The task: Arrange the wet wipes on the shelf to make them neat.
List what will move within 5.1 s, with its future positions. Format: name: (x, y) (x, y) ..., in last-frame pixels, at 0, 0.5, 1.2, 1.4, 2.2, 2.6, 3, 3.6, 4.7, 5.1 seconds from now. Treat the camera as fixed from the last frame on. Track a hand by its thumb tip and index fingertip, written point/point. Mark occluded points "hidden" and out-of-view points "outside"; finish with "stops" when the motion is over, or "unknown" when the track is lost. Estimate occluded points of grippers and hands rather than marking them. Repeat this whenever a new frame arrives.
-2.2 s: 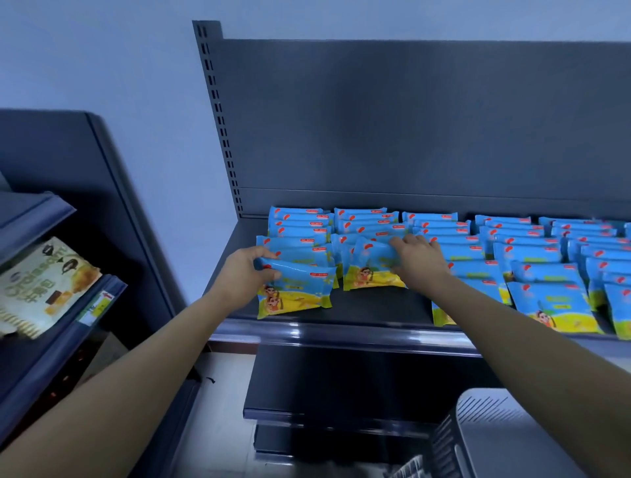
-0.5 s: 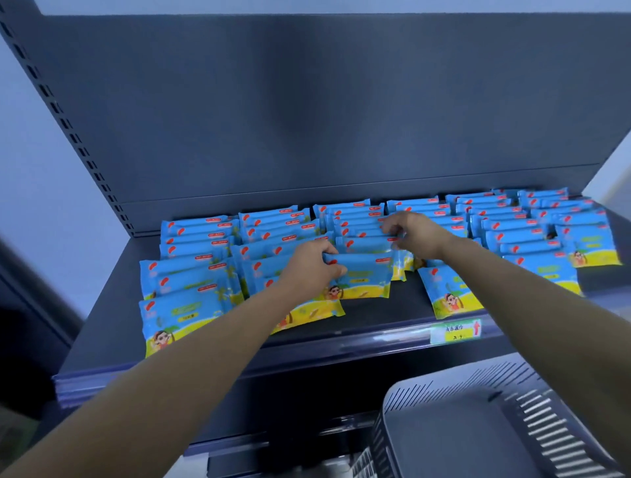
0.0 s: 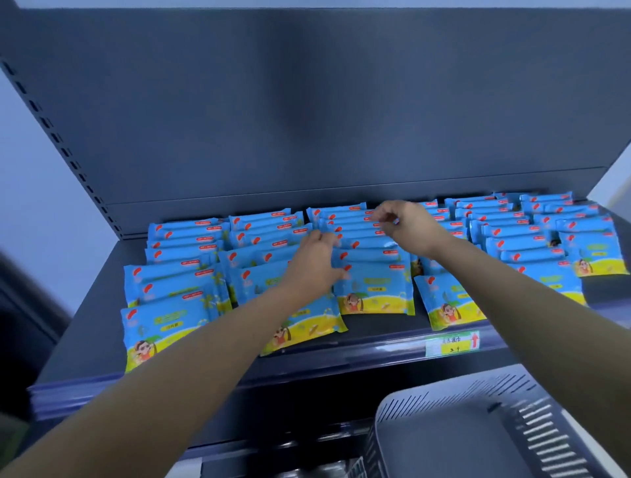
blue and yellow wet wipes pack: (376, 289) (362, 296) stops
row of blue wet wipes packs: (175, 286) (175, 289) (174, 274) (170, 262) (163, 262) (164, 262) (157, 238) (159, 239) (164, 235) (161, 233)
left hand: (347, 269)/(336, 240) (195, 319)/(176, 264) (159, 311)/(142, 258) (152, 294)/(137, 256) (145, 289)/(130, 252) (142, 292)/(131, 228) (146, 265)/(124, 227) (152, 262)/(123, 207) (158, 257)/(128, 198) (160, 254)/(137, 203)
right hand: (384, 220)/(376, 217) (229, 248)/(225, 228) (176, 260)/(193, 214) (170, 248)/(198, 214) (141, 233)/(188, 240) (146, 239)/(185, 243) (156, 217)/(175, 197) (183, 190)/(185, 200) (195, 198)/(188, 206) (191, 194)/(182, 199)

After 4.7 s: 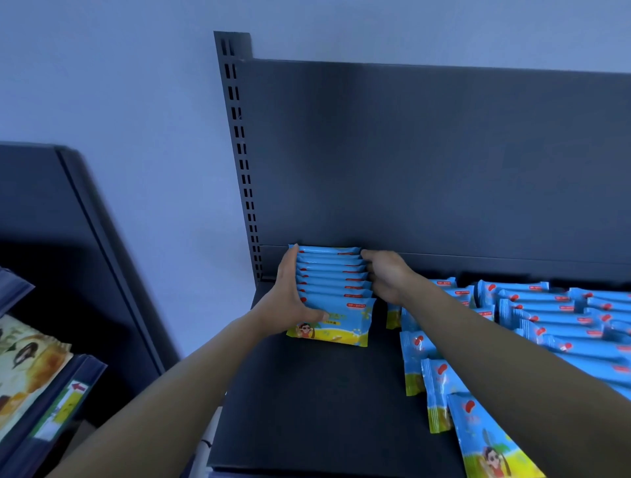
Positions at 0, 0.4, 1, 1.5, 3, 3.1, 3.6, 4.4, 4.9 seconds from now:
left hand: (326, 319)/(297, 246) (328, 316)/(308, 254) (323, 327)/(305, 256) (326, 310)/(312, 261) (325, 310)/(301, 260) (324, 313)/(301, 263) (313, 324)/(295, 257) (310, 325)/(290, 264) (320, 324)/(288, 256)
right hand: (361, 255)/(348, 261) (362, 251)/(350, 255) (374, 254)/(368, 252) (421, 265)/(413, 259) (342, 265)/(351, 250) (336, 273)/(355, 254) (339, 314)/(343, 287) (363, 310)/(370, 274) (357, 296)/(359, 290)

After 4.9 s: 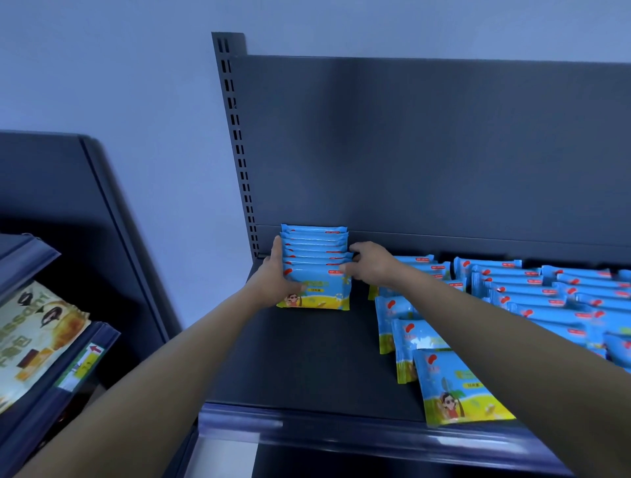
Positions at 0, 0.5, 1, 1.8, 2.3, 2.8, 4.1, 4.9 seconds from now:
row of blue wet wipes packs: (402, 311) (402, 311) (431, 312) (430, 313) (422, 307) (421, 297) (402, 273) (406, 274)
blue and yellow wet wipes pack: (459, 387) (459, 387) (465, 387) (466, 395) (435, 370) (428, 359) (419, 345) (419, 345)
left hand: (306, 291)/(278, 232) (305, 272)/(283, 215) (442, 371)/(416, 289) (461, 375)/(425, 289) (431, 347)/(403, 291) (421, 335)/(403, 276) (399, 298)/(390, 243) (402, 303)/(387, 228)
right hand: (339, 267)/(342, 262) (354, 253)/(361, 236) (419, 283)/(416, 251) (403, 284)/(410, 282) (401, 280)/(418, 279) (417, 262)/(404, 255) (443, 268)/(449, 260) (428, 255)/(422, 259)

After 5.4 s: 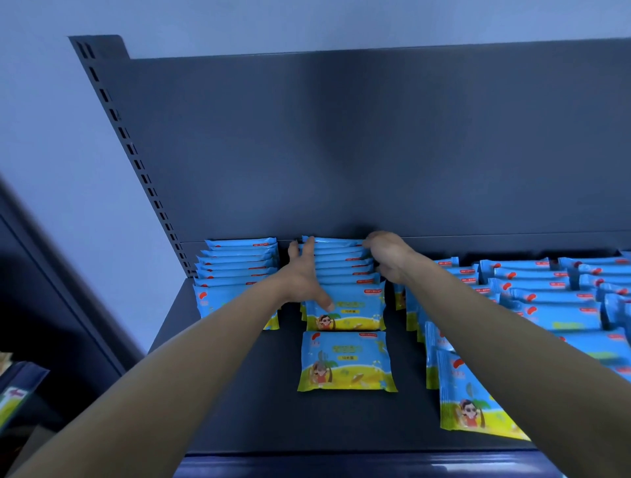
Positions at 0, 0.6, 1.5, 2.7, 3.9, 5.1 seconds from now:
row of blue wet wipes packs: (237, 276) (237, 276) (237, 276) (243, 286) (241, 286) (234, 288)
row of blue wet wipes packs: (342, 282) (341, 281) (335, 281) (328, 283) (327, 283) (331, 281)
blue and yellow wet wipes pack: (346, 362) (346, 362) (346, 361) (330, 310) (326, 310) (339, 305)
row of blue wet wipes packs: (428, 323) (428, 323) (428, 323) (428, 323) (428, 323) (499, 339)
left hand: (333, 309)/(311, 234) (332, 304)/(310, 244) (334, 366)/(327, 333) (232, 321)/(214, 276) (240, 317)/(214, 263) (484, 396)/(467, 307)
right hand: (366, 246)/(356, 250) (361, 280)/(359, 264) (368, 299)/(376, 249) (336, 291)/(326, 269) (345, 285)/(331, 274) (441, 271)/(442, 256)

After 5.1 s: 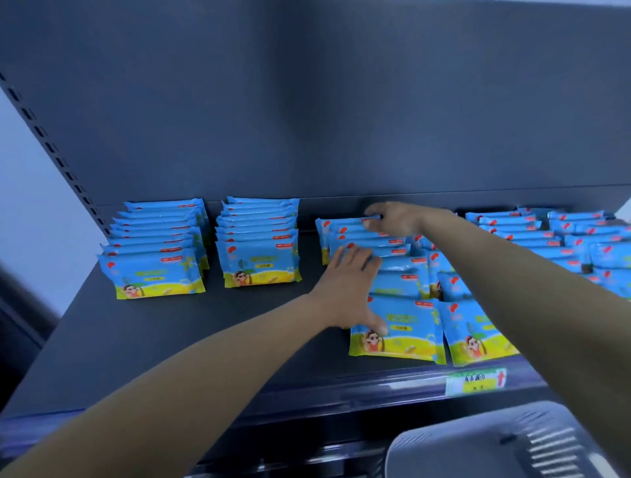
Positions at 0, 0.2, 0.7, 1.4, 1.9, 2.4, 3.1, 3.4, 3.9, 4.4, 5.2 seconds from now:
blue and yellow wet wipes pack: (399, 328) (394, 316) (390, 306) (359, 273) (360, 266) (356, 267) (354, 267) (355, 264) (355, 264) (360, 266) (362, 259)
row of blue wet wipes packs: (385, 268) (391, 259) (387, 253) (359, 239) (356, 233) (355, 234) (354, 236) (355, 235) (355, 235) (355, 237) (353, 232)
left hand: (388, 327)/(380, 254) (387, 312)/(376, 256) (383, 302)/(371, 248) (352, 277)/(334, 205) (355, 268)/(335, 204) (358, 268)/(330, 208) (358, 269)/(334, 210) (360, 266)/(336, 204) (346, 270)/(327, 204) (355, 272)/(340, 209) (356, 260)/(333, 211)
right hand: (362, 225)/(366, 213) (345, 229)/(356, 218) (327, 229)/(357, 239) (345, 206)/(341, 198) (375, 197)/(372, 204) (356, 195)/(368, 199) (366, 197)/(367, 201) (374, 198)/(369, 204) (374, 210)/(363, 217) (377, 210)/(368, 217) (383, 203)/(375, 211)

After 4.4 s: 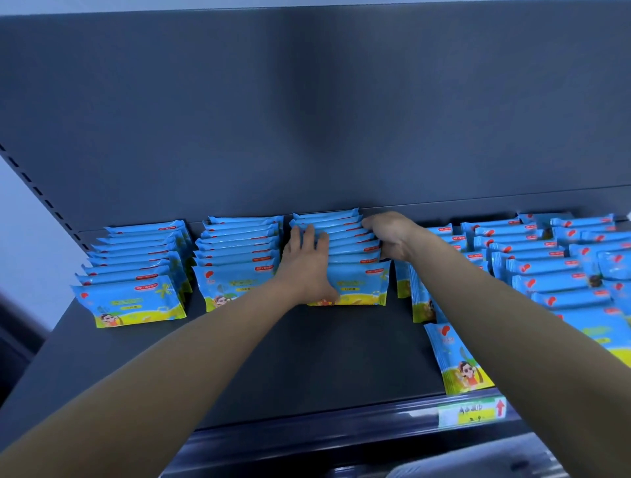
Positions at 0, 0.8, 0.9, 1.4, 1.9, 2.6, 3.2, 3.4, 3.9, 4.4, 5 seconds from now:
row of blue wet wipes packs: (434, 310) (434, 310) (434, 310) (434, 310) (434, 310) (434, 310) (471, 308) (473, 307) (473, 283) (470, 279) (438, 248)
left hand: (340, 293)/(323, 227) (340, 280)/(315, 229) (341, 281)/(317, 229) (321, 283)/(318, 251) (324, 283)/(318, 257) (322, 281)/(302, 251) (476, 341)/(447, 289) (476, 364)/(453, 305) (468, 312)/(446, 255) (461, 304)/(442, 259) (428, 274)/(414, 237)
right hand: (363, 225)/(353, 234) (369, 218)/(361, 226) (374, 222)/(371, 231) (383, 252)/(385, 242) (378, 277)/(383, 260) (389, 264)/(394, 237) (450, 271)/(445, 237) (458, 282)/(442, 235) (423, 249)/(422, 230) (410, 248)/(441, 251) (443, 214)/(436, 209)

